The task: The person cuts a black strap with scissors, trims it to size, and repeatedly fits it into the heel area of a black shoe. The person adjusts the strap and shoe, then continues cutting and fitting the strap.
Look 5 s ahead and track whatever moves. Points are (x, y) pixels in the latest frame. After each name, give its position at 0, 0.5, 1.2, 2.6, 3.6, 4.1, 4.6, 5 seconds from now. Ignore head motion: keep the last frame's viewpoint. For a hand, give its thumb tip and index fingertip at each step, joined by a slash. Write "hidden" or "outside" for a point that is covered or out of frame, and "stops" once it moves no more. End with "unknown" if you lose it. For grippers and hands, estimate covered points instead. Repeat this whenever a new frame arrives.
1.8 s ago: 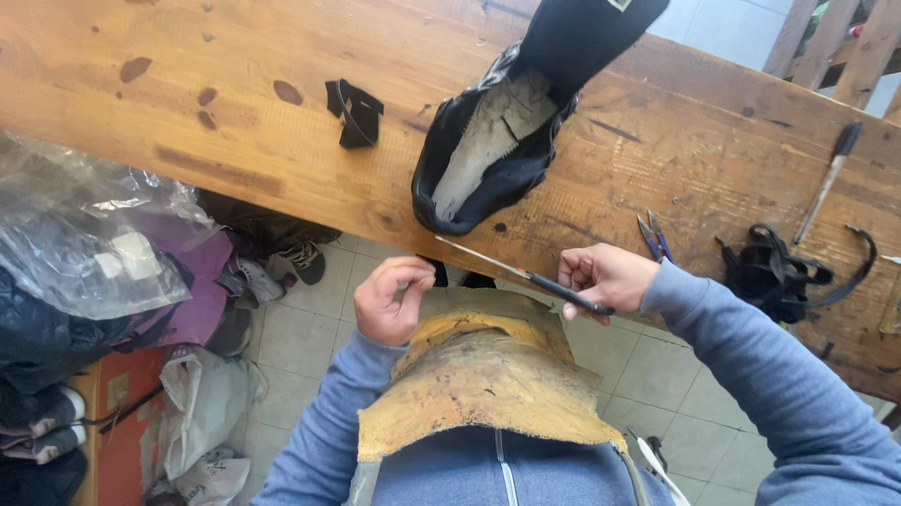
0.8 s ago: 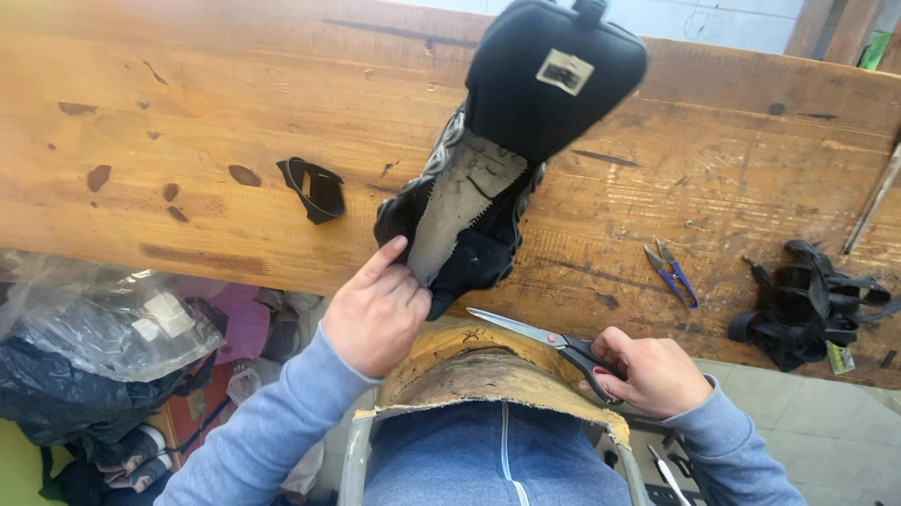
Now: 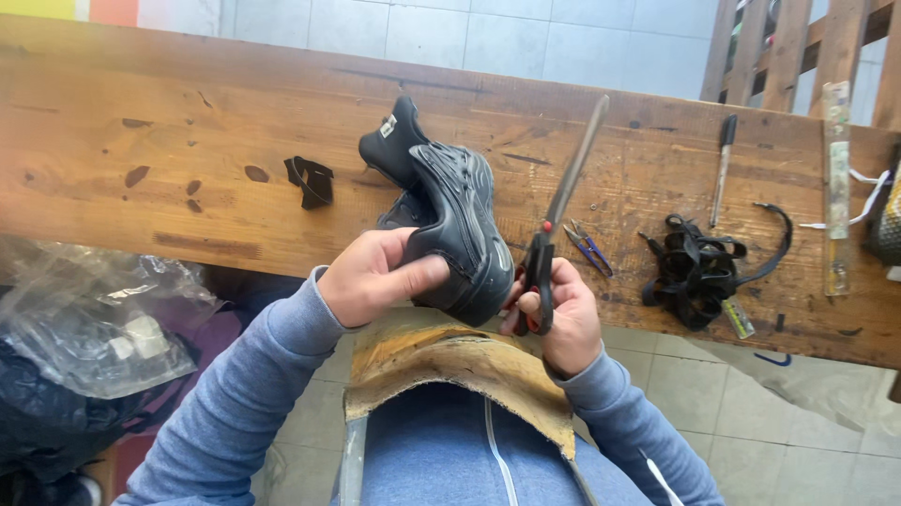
black shoe: (450, 218) (434, 231) (433, 222) (462, 214) (399, 179) stops
large scissors with black and red handles: (548, 229) (530, 229) (518, 243) (546, 246) (495, 277) (392, 231) (373, 244) (382, 227)
black strap piece: (310, 181) (310, 181) (310, 181) (310, 181) (311, 191) (326, 264) (325, 286) (327, 276)
left hand: (455, 267)/(458, 272) (439, 284)/(440, 274) (431, 273)/(436, 259) (434, 246)/(464, 219) (294, 202)/(292, 196) (320, 280)/(315, 235) (297, 270)/(286, 226) (280, 265)/(273, 235)
right hand: (519, 298)/(528, 276) (481, 310)/(502, 280) (465, 317)/(489, 290) (523, 291)/(499, 282) (451, 328)/(473, 310) (365, 297)/(392, 271) (353, 305)/(377, 283) (352, 284)/(379, 264)

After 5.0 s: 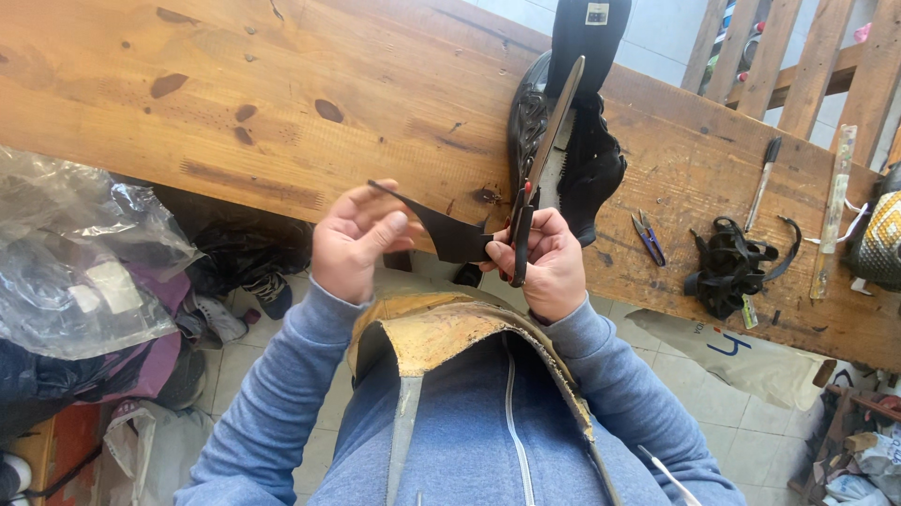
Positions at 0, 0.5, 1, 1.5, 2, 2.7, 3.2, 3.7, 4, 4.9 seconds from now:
large scissors with black and red handles: (529, 190) (494, 200) (536, 198) (525, 225) (529, 186) (525, 196) (492, 250) (489, 245) stops
black strap piece: (450, 235) (462, 263) (461, 235) (454, 213) (466, 217) (468, 229) (456, 186) (464, 198) stops
left hand: (402, 217)/(388, 183) (464, 253)/(462, 251) (448, 239)/(449, 206) (443, 224)/(424, 172) (456, 231)/(423, 170) (464, 217)/(465, 216) (462, 176)/(456, 172) (477, 198)/(469, 187) stops
right hand: (486, 246)/(513, 229) (480, 254)/(502, 230) (505, 256)/(527, 241) (513, 286)/(521, 273) (487, 241)/(512, 223) (489, 248)/(515, 228) (487, 305)/(497, 278) (487, 304)/(496, 280) stops

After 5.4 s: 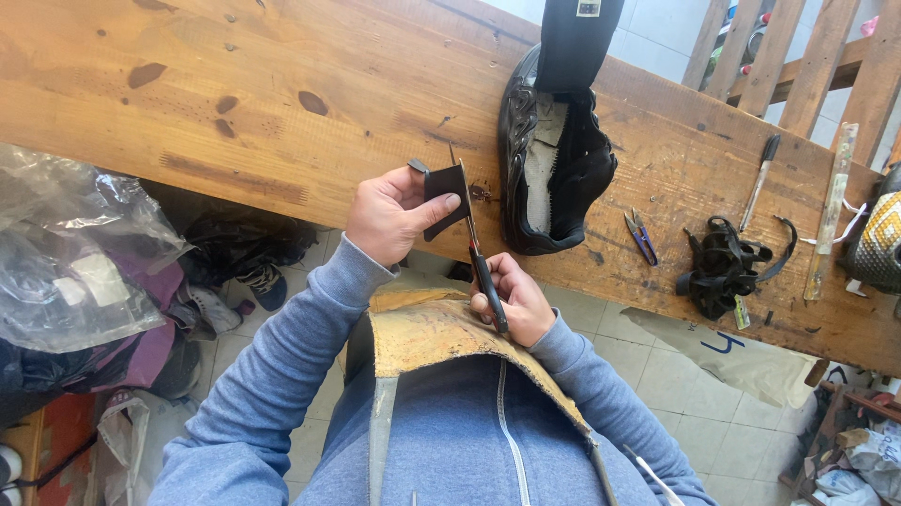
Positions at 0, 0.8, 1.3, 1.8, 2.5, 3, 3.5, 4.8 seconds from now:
black shoe: (556, 145) (556, 145) (556, 145) (556, 145) (556, 145) (556, 145) (556, 145) (585, 183)
large scissors with black and red handles: (473, 243) (474, 242) (474, 239) (474, 239) (473, 239) (474, 239) (507, 219) (625, 260)
black strap piece: (445, 197) (442, 192) (450, 202) (454, 206) (452, 208) (456, 217) (456, 226) (571, 290)
left hand: (465, 199)/(454, 186) (454, 185)/(449, 184) (464, 197)/(458, 196) (463, 192)/(457, 191) (456, 189)/(451, 188) (467, 199)/(460, 200) (452, 204)/(455, 202) (577, 244)/(562, 225)
right hand: (469, 301)/(478, 278) (470, 299)/(482, 280) (471, 296)/(483, 282) (467, 295)/(477, 275) (466, 294)/(478, 280) (466, 291)/(474, 275) (481, 276)/(498, 260) (589, 296)/(609, 281)

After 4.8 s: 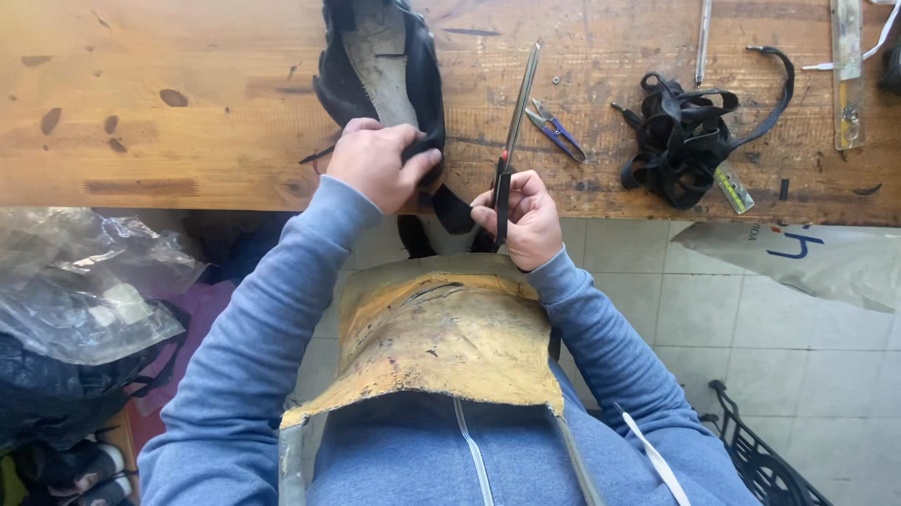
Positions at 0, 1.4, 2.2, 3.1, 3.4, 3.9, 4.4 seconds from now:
black shoe: (383, 77) (373, 102) (414, 83) (415, 90) stops
large scissors with black and red handles: (505, 159) (492, 162) (544, 138) (644, 167) (586, 263) (573, 240) (563, 232)
black strap piece: (450, 209) (439, 208) (477, 198) (538, 170) (547, 139) (567, 157) (558, 161)
left hand: (434, 156)/(421, 140) (408, 204)/(397, 179) (451, 187)/(441, 167) (532, 193)/(525, 175) (547, 162)/(535, 142) (565, 180)/(551, 161) (556, 182)/(542, 166)
right hand: (471, 211)/(498, 189) (455, 200)/(483, 186) (500, 188)/(529, 174) (600, 225)/(624, 209) (577, 316)/(586, 297) (570, 293)/(577, 278) (561, 285)/(568, 267)

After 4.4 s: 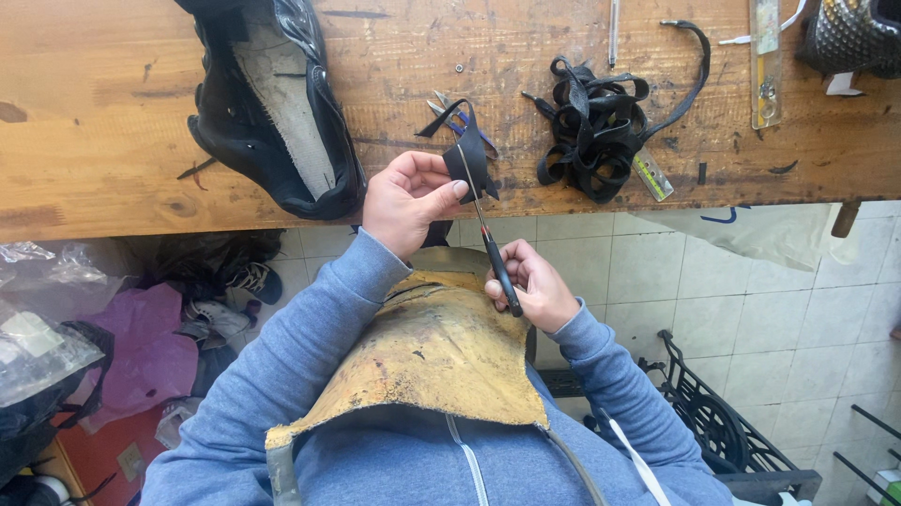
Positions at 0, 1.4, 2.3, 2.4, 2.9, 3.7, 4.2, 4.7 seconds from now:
black strap piece: (467, 160) (466, 157) (463, 156) (463, 156) (462, 159) (463, 169) (466, 175) (466, 183)
left hand: (466, 185)/(453, 166) (462, 180)/(448, 164) (460, 179)/(445, 163) (459, 178)/(445, 162) (452, 169)/(449, 170) (456, 179)/(450, 183) stops

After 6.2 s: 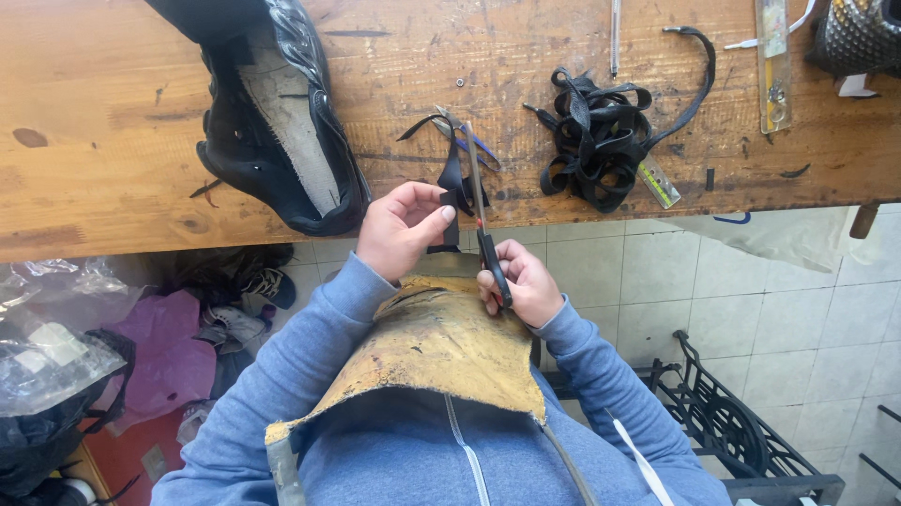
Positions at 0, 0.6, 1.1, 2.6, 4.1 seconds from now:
large scissors with black and red handles: (481, 225) (471, 246) (470, 247) (451, 252) (512, 169)
black strap piece: (449, 218) (447, 232) (447, 239) (427, 243) (401, 271)
left hand: (453, 211)/(448, 198) (452, 214)/(450, 209) (454, 222)/(452, 218) (422, 253)/(419, 237) (392, 278)/(391, 266)
right hand: (475, 276)/(484, 267) (473, 304)/(476, 280) (471, 305)/(475, 280) (467, 308)/(472, 285) (409, 272)/(408, 267)

